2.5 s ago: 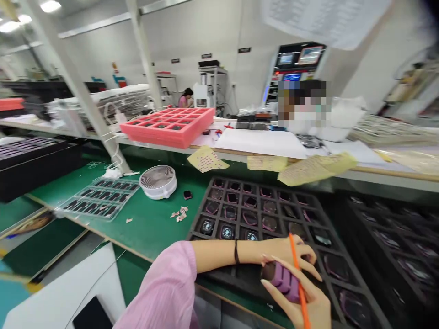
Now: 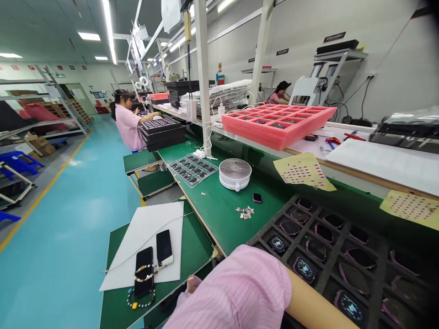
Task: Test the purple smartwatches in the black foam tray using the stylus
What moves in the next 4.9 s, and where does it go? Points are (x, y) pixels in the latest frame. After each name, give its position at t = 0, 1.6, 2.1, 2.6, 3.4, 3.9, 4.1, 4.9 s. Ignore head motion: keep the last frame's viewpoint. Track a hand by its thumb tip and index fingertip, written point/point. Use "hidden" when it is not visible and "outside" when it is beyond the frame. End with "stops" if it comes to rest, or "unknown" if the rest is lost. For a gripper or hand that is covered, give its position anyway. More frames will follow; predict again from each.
purple smartwatch: hidden hidden hidden hidden (336, 322) (317, 301) (316, 302) hidden
purple smartwatch: hidden hidden hidden hidden outside (334, 318) (338, 325) (328, 319)

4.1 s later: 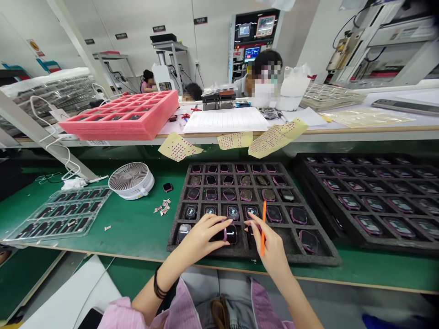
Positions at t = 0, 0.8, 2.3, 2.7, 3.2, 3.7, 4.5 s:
orange stylus: (263, 228) (336, 239) (304, 237) (215, 251) (171, 202) (170, 195) (176, 195)
purple smartwatch: (219, 235) hidden (204, 234) stops
purple smartwatch: (309, 240) (310, 238) (282, 238) (265, 229) hidden hidden hidden
left hand: (227, 242)/(233, 221) (209, 242)/(220, 228) (193, 238)/(204, 228) (192, 243)/(203, 225) (163, 207)/(172, 205) (165, 196)/(173, 206) (172, 195)/(178, 208)
right hand: (253, 224)/(247, 213) (302, 235)/(313, 243) (274, 236)/(288, 252) (191, 240)/(198, 266) (191, 192)/(193, 192) (177, 183)/(181, 185) (174, 178)/(179, 185)

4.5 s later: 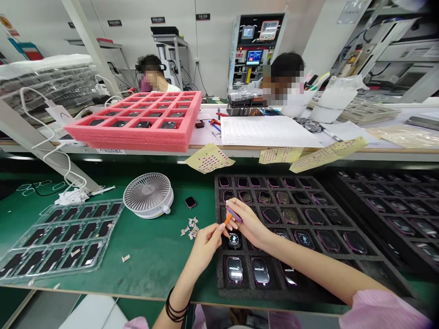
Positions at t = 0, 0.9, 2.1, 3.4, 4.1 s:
orange stylus: (226, 222) (205, 219) (208, 225) (242, 234) (229, 236)
purple smartwatch: hidden hidden (248, 214) (249, 235) (241, 245)
left hand: (226, 224)/(228, 239) (214, 218)/(210, 234) (211, 228)/(213, 233) (241, 239)/(244, 257) (239, 238)/(238, 248)
right hand: (227, 203)/(230, 210) (231, 204)/(229, 204) (245, 213)/(251, 213) (239, 216)/(241, 224) (237, 233)/(235, 226)

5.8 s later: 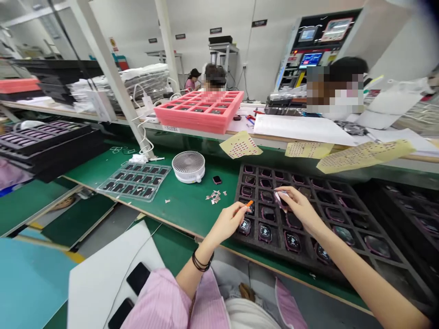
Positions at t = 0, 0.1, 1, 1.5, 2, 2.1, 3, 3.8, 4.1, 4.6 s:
orange stylus: (248, 206) (259, 212) (272, 216) (276, 216) (256, 200) (241, 194) (228, 188) (286, 205) stops
purple smartwatch: (281, 200) (279, 208) (283, 217) (284, 214) (274, 206) (290, 195) stops
purple smartwatch: hidden hidden hidden hidden hidden hidden (305, 200) (291, 200) (294, 203) (295, 204)
left hand: (246, 207)/(251, 213) (257, 214)/(261, 223) (273, 220)/(269, 232) (279, 216)/(275, 228) (265, 200)/(255, 210) (249, 195)/(241, 205) (232, 189)/(232, 190) (284, 206)/(280, 220) stops
right hand: (278, 193)/(275, 192) (277, 199)/(275, 199) (276, 203)/(275, 209) (277, 201)/(276, 206) (277, 196)/(271, 196) (291, 187)/(286, 187) (301, 197)/(305, 201) (290, 186)/(286, 191) (293, 188)/(290, 196) (296, 188)/(293, 197)

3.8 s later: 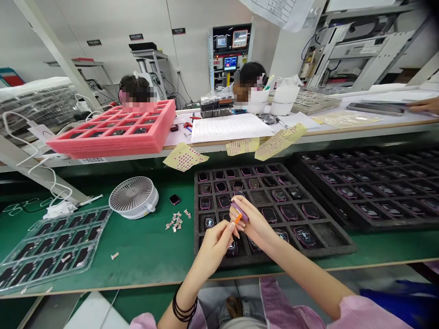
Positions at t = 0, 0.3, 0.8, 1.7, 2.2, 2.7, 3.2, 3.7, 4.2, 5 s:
orange stylus: (237, 219) (237, 221) (238, 222) (233, 220) (228, 216) (191, 210) (177, 219) (180, 219) (207, 214) (240, 218)
purple smartwatch: (240, 211) (245, 214) (247, 214) (244, 216) (242, 213) (253, 188) (258, 191) (259, 196) stops
purple smartwatch: (279, 195) (279, 195) (279, 195) (279, 195) (279, 195) (279, 195) (278, 194) (278, 194) (263, 203) (246, 212)
left hand: (235, 224)/(237, 238) (235, 223)/(237, 238) (237, 225)/(239, 239) (233, 224)/(234, 237) (229, 219)/(228, 233) (199, 215)/(196, 226) (180, 221)/(179, 228) (182, 220)/(181, 226) (205, 217)/(209, 225) (239, 221)/(241, 236)
right hand: (234, 200)/(233, 204) (237, 202)/(238, 208) (239, 201)/(240, 209) (235, 203)/(235, 209) (235, 202)/(237, 210) (246, 188)/(246, 186) (255, 188)/(254, 188) (270, 187)/(276, 190) (258, 192)/(258, 192) (239, 200)/(242, 211)

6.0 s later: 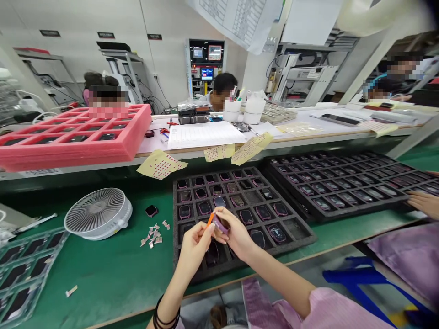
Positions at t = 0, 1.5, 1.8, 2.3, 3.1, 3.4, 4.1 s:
orange stylus: (210, 220) hidden (227, 222) (224, 225) (176, 217) (148, 236) (172, 226)
purple smartwatch: (221, 224) hidden (254, 196) stops
purple smartwatch: (268, 194) (248, 200) (233, 217) (231, 219) (253, 190) (265, 189) (267, 192)
right hand: (215, 214)/(216, 218) (245, 190)/(241, 190) (227, 205)/(228, 210) (225, 206)/(225, 211) (248, 188)/(247, 188) (262, 186)/(263, 187) (270, 201)/(278, 201)

